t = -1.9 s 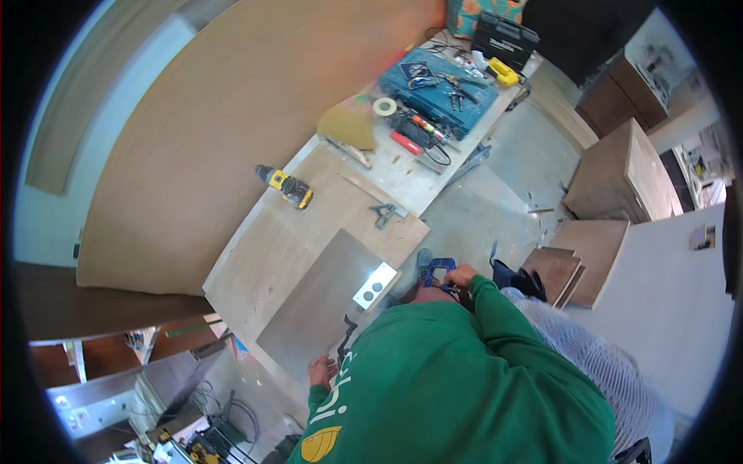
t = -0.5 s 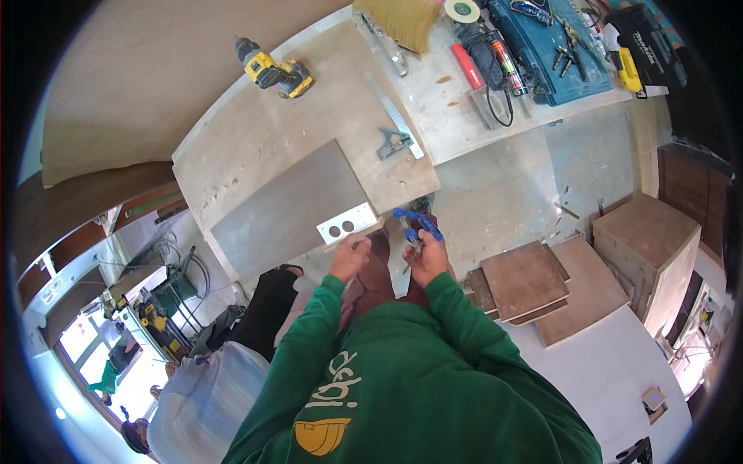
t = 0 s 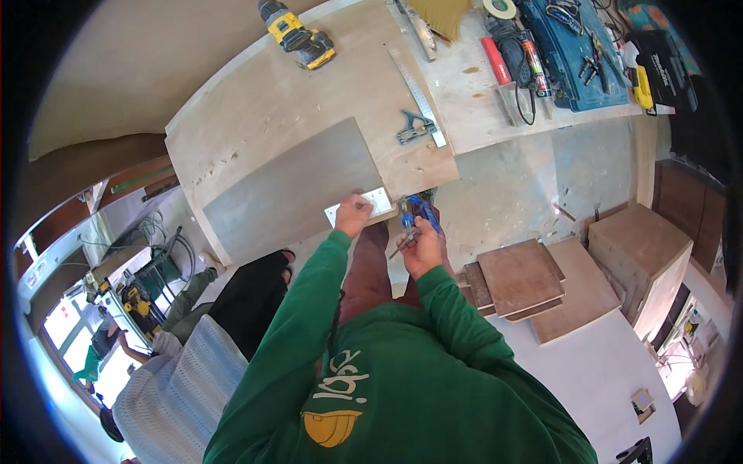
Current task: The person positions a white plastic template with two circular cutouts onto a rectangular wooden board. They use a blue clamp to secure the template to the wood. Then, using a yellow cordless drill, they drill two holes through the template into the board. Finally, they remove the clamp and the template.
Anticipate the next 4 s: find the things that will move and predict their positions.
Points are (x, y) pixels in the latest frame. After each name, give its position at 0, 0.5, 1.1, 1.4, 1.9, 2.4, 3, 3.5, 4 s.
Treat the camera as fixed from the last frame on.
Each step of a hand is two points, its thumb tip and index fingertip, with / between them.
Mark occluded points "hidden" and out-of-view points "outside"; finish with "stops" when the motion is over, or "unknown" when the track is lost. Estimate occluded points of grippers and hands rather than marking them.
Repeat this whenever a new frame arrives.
blue C-clamp: (418, 215) (412, 213) (428, 212) (434, 209) (434, 214) (430, 221) stops
left hand: (371, 206)/(366, 204) (390, 198)/(388, 201) (404, 198)/(412, 208) (416, 196)/(420, 207) (416, 197)/(418, 207) (413, 202)/(414, 209) (408, 203)/(416, 210) (412, 201)/(421, 207) (412, 202)/(422, 209)
right hand: (419, 217)/(413, 219) (417, 211)/(413, 216) (430, 210)/(428, 215) (437, 211)/(434, 216) (435, 220)/(431, 222) (439, 205)/(432, 221) (435, 204)/(430, 214) (436, 206)/(428, 212) (436, 210)/(428, 214)

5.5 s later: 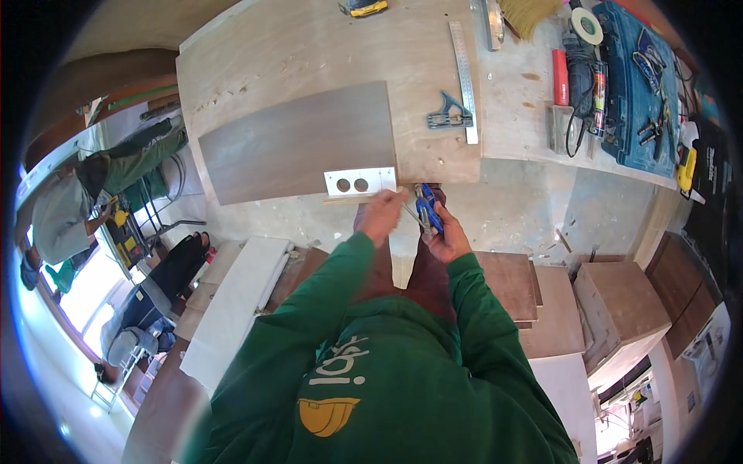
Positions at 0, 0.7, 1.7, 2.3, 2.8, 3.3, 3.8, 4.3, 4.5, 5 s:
blue C-clamp: (427, 212) (392, 206) (382, 208) (384, 209) (382, 208) (382, 207) (382, 208) (380, 200) stops
left hand: (402, 192)/(399, 203) (376, 180)/(363, 178) (337, 188)/(333, 192) (347, 181)/(361, 181) (346, 185)/(360, 187) (343, 185)/(359, 185) (356, 193)/(369, 198) (395, 199)/(378, 186) (396, 196)/(385, 190) (391, 199)/(385, 197)
right hand: (436, 203)/(430, 207) (408, 195)/(405, 204) (401, 203)/(387, 206) (403, 201)/(387, 210) (400, 201)/(384, 212) (397, 202)/(384, 208) (397, 201)/(382, 210) (394, 202)/(377, 199) (393, 204)/(378, 199) (397, 222)/(401, 212)

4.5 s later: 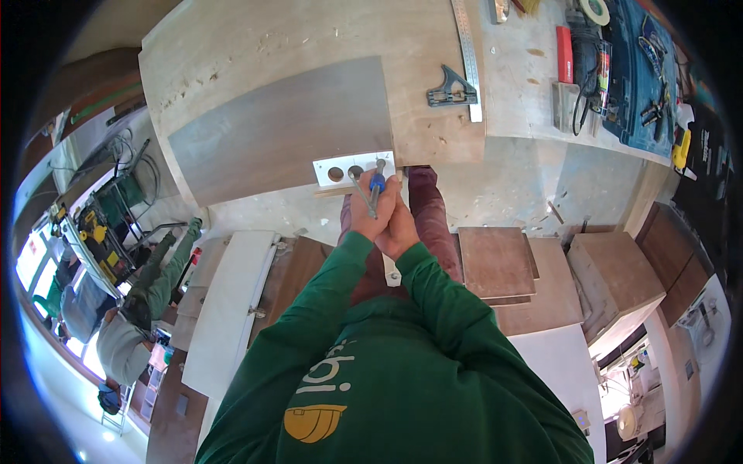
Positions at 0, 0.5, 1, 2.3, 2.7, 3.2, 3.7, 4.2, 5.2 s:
blue C-clamp: (377, 184) (374, 185) (374, 179) (397, 172) (382, 176) (391, 178) (387, 182) (382, 188) (379, 170)
left hand: (395, 181)/(382, 174) (389, 184)/(381, 182) (402, 185)/(387, 171) (406, 171)/(394, 173) (406, 175)/(398, 173) (402, 174)/(387, 177) (404, 186)/(391, 176) (400, 189)/(389, 180) (405, 197)/(393, 185)
right hand: (391, 188)/(374, 184) (400, 210)/(402, 198) (389, 211)/(373, 186) (411, 234)/(412, 226) (372, 216)/(360, 202) (399, 249)/(394, 237) (360, 205)/(346, 187) (384, 183)/(380, 161) (377, 228)/(376, 224)

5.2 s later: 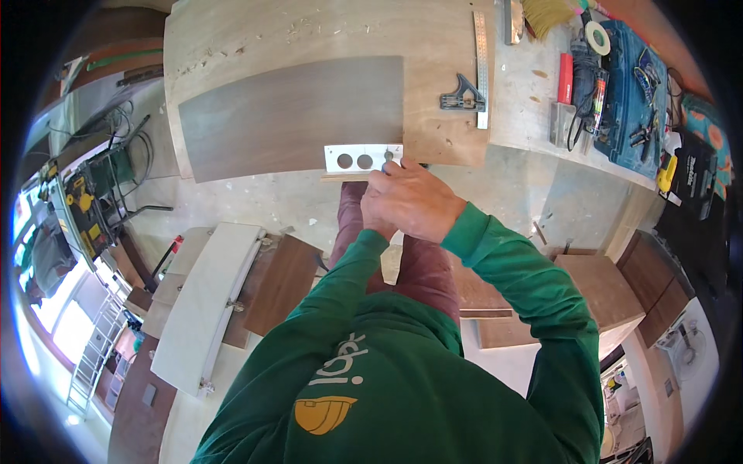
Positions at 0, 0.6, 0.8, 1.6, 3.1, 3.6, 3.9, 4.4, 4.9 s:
blue C-clamp: (389, 161) (389, 173) (389, 173) (389, 173) (391, 186) (398, 185) (396, 185) (394, 181) (387, 180)
left hand: (406, 194)/(396, 182) (401, 186)/(388, 180) (400, 185)/(389, 182) (398, 178)/(387, 179) (323, 156)/(328, 160) (323, 155)/(328, 165) (321, 155)/(326, 166) (316, 159)/(327, 161) (319, 164)/(306, 163)
right hand: (388, 210)/(387, 206) (406, 212)/(418, 197) (407, 205)/(421, 205) (391, 167)/(397, 163) (408, 161)/(406, 158) (411, 162)/(411, 160) (410, 164)/(410, 161) (404, 165)/(405, 162) (399, 163)/(399, 163)

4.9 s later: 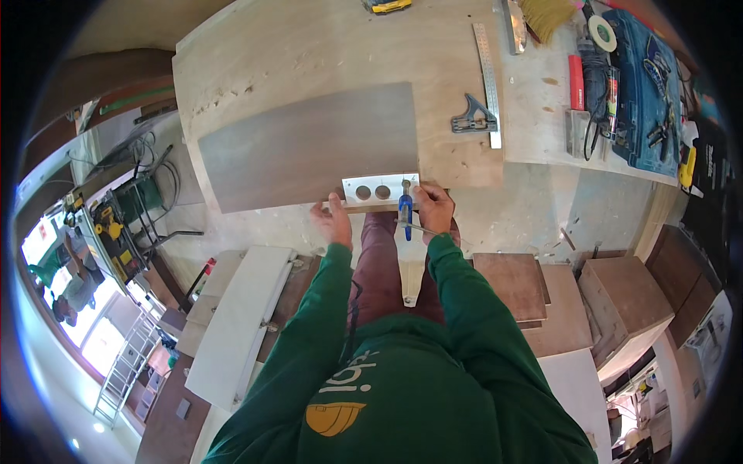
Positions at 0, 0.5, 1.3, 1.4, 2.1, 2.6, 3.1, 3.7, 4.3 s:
left hand: (341, 194)/(328, 193) (386, 212)/(384, 158) (381, 206)/(382, 156) (381, 204)/(381, 155) (394, 211)/(392, 158) (398, 210)/(396, 159) (408, 213)/(396, 161) stops
right hand: (418, 188)/(419, 187) (415, 188)/(416, 187) (443, 228)/(448, 219) (455, 234)/(463, 220) (407, 227)/(423, 225) (409, 220)/(422, 220) (409, 223)/(425, 224) (400, 236)/(398, 216) (391, 247)/(383, 225)

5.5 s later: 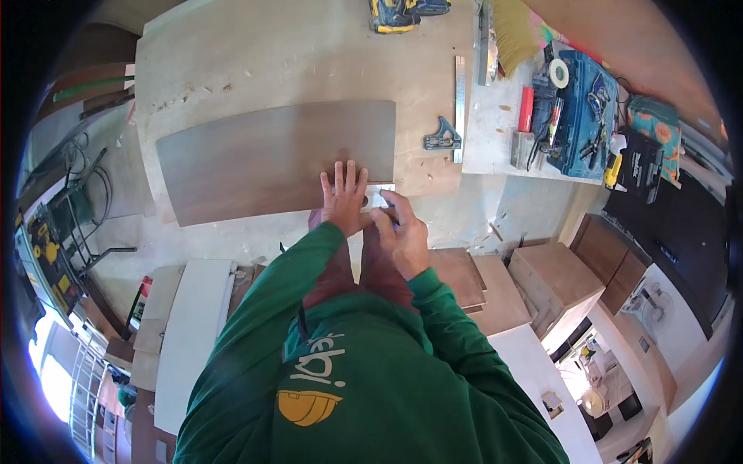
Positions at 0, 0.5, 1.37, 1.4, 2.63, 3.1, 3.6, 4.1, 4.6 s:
yellow cordless drill: (406, 13) (406, 13) (406, 13) (406, 13) (485, 298) (475, 320) (497, 332) (467, 317) (502, 307)
left hand: (372, 214)/(362, 169) (275, 204)/(280, 205) (276, 204)/(285, 199) (282, 204)/(292, 198) (325, 261)/(328, 262) (415, 266)/(407, 249) (492, 294)/(499, 286) (443, 274)/(454, 272) (508, 249)/(509, 242)
right hand: (375, 214)/(387, 194) (413, 177)/(412, 177) (399, 75)/(418, 63) (402, 60)/(424, 47) (473, 282)/(481, 270) (465, 318)/(472, 301) (469, 329)/(481, 310) (453, 322)/(470, 302) (484, 316)/(486, 294)

